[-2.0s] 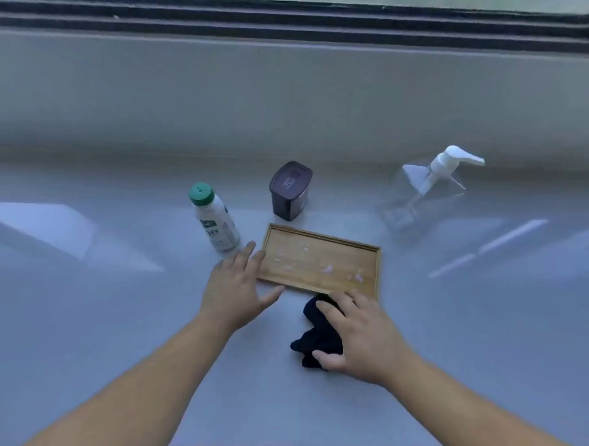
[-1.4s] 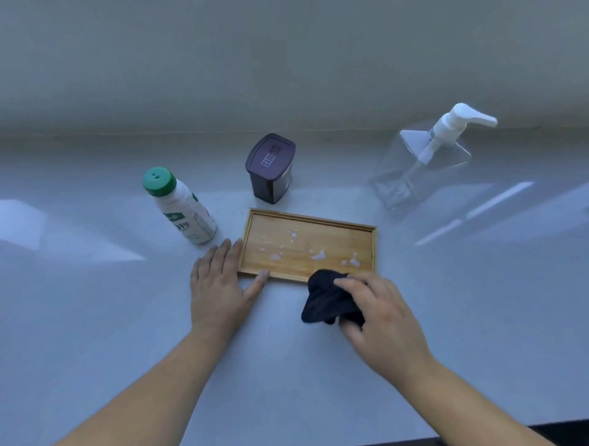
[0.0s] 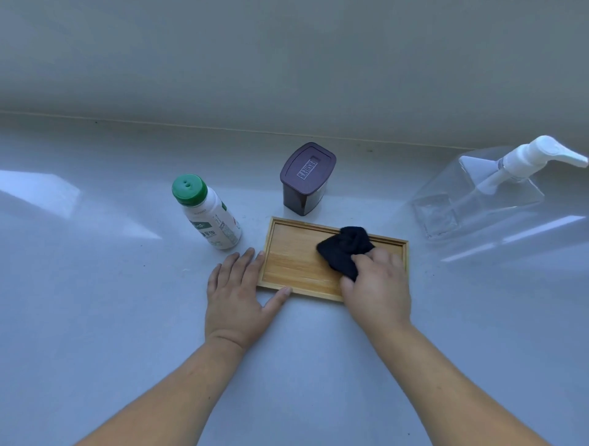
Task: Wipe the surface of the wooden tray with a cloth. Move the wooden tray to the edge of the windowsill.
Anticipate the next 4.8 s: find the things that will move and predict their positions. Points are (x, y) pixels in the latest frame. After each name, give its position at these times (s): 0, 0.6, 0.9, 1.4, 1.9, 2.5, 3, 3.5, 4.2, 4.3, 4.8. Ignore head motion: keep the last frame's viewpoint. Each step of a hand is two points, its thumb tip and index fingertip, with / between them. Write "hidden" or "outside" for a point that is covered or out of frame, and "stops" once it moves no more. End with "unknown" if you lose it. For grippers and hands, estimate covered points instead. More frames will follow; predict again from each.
black cloth: (343, 249) (333, 272) (338, 251) (271, 265) (362, 263) (310, 260) (313, 334) (317, 360) stops
wooden tray: (327, 262) (327, 262) (327, 262) (327, 262) (327, 262) (327, 262) (327, 262) (336, 264) (331, 272) (331, 274) (387, 282)
left hand: (284, 287)/(257, 257) (283, 286)/(256, 257) (285, 286)/(257, 258) (275, 290)/(255, 258) (285, 286)/(257, 259) (284, 287)/(257, 258) (288, 288)/(261, 257) (281, 276)/(262, 253) (290, 253)/(281, 257) (289, 259)/(280, 262) (350, 286)/(347, 283)
right hand: (354, 283)/(357, 271) (355, 298)/(347, 281) (347, 281)/(349, 268) (282, 284)/(280, 276) (371, 282)/(372, 279) (333, 290)/(323, 266) (346, 367)/(324, 334) (396, 310)/(405, 287) (436, 261)/(407, 284) (436, 264)/(404, 289) (523, 273)/(475, 289)

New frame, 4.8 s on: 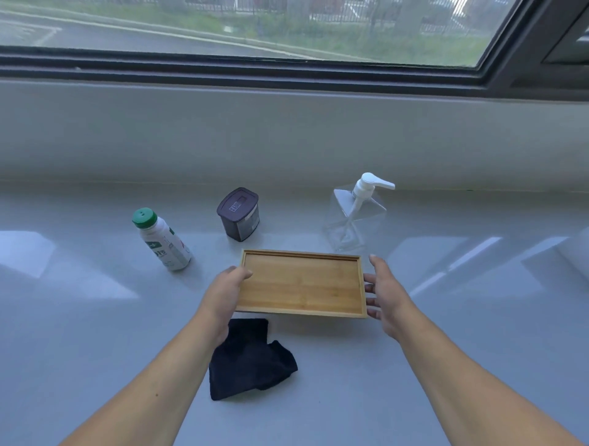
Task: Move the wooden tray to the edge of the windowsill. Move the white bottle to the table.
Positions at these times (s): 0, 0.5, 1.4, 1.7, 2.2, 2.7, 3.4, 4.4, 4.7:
wooden tray: (301, 283) (400, 298) (425, 232) (412, 215) (411, 212) (405, 200) stops
white bottle with green cap: (164, 241) (164, 241) (164, 241) (164, 241) (164, 241) (164, 241) (164, 241) (167, 241) (148, 234)
left hand: (249, 271)/(256, 276) (371, 285)/(361, 271) (436, 215)/(401, 212) (423, 194)/(393, 195) (418, 189)/(399, 191) (437, 218)/(420, 208) (202, 276)/(169, 258) (168, 240)/(148, 229) (149, 238)/(131, 230)
right hand: (371, 258)/(353, 277) (485, 286)/(453, 304) (503, 194)/(482, 218) (479, 179)/(465, 196) (470, 175)/(462, 198) (474, 219)/(475, 210) (282, 271)/(290, 246) (185, 248)/(182, 252) (166, 247)/(159, 250)

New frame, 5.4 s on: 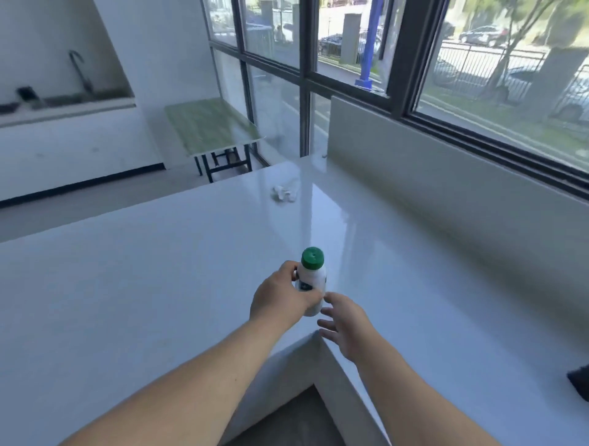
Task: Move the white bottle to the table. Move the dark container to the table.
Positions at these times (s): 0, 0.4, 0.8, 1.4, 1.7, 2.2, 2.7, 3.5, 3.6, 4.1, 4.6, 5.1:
white bottle with green cap: (312, 280) (142, 297) (27, 321) (3, 305) (9, 314) stops
left hand: (321, 288)/(305, 271) (139, 307)/(124, 293) (24, 322)/(6, 314) (10, 300)/outside (13, 313)/outside (22, 324)/(26, 315) (232, 358)/(240, 305) outside outside outside outside outside
right hand: (324, 301)/(320, 302) (153, 318)/(158, 320) (44, 336)/(52, 336) (27, 315)/(31, 316) (29, 323)/(31, 323) (58, 295)/(97, 289) (294, 365)/(344, 353) outside outside outside outside outside

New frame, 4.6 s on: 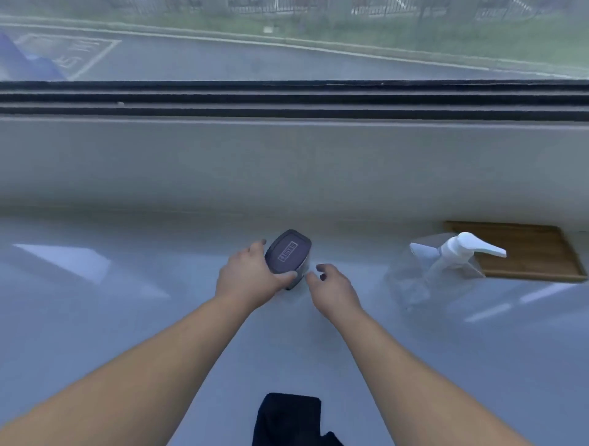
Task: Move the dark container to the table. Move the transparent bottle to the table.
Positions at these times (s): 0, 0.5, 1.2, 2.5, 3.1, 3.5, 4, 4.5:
dark container with purple lid: (288, 257) (269, 256) outside hidden outside outside stops
left hand: (295, 273)/(263, 243) (279, 269)/(258, 257) outside unknown
right hand: (309, 272)/(318, 268) (284, 265)/(277, 274) outside unknown

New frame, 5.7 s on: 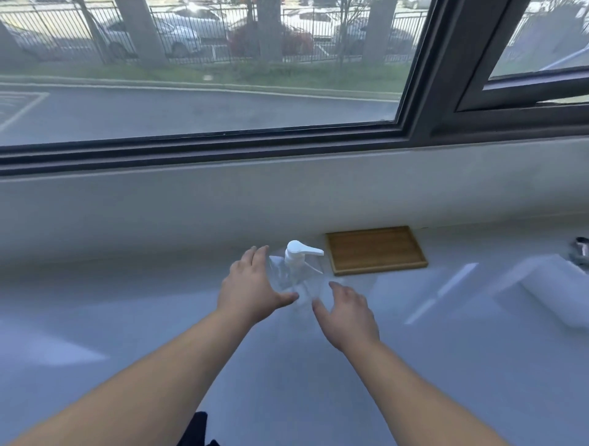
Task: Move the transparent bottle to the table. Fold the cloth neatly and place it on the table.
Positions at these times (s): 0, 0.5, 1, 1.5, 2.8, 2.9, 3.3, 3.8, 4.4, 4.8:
transparent pump bottle: (296, 276) (298, 271) (155, 309) outside hidden hidden hidden hidden hidden hidden
left hand: (298, 292)/(262, 242) (305, 285)/(269, 244) (167, 327)/(109, 286) outside unknown
right hand: (317, 298)/(333, 284) (314, 294)/(311, 285) (202, 322)/(198, 311) outside unknown

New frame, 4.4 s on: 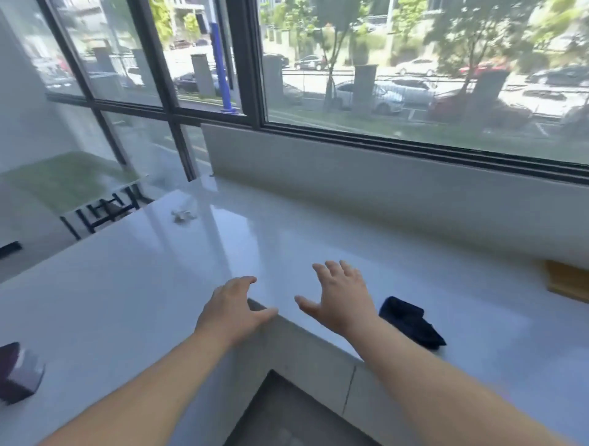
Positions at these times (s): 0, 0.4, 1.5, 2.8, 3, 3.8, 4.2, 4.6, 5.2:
black cloth: (410, 322) (410, 322) (431, 294) (463, 245) (457, 246) (458, 264) (454, 249) (453, 251) (452, 259)
left hand: (278, 305)/(256, 274) (427, 319)/(408, 283) (429, 298)/(430, 291) (437, 223)/(436, 233) (434, 212)/(429, 224) (438, 242)/(440, 239) (420, 225)/(413, 221) (419, 220)/(416, 222) (445, 223)/(440, 224)
right hand: (298, 296)/(316, 265) (461, 318)/(484, 301) (443, 262)/(444, 269) (504, 230)/(494, 226) (508, 234)/(523, 234) (499, 259)/(492, 260) (509, 250)/(519, 242) (511, 246)/(514, 250) (491, 238)/(489, 239)

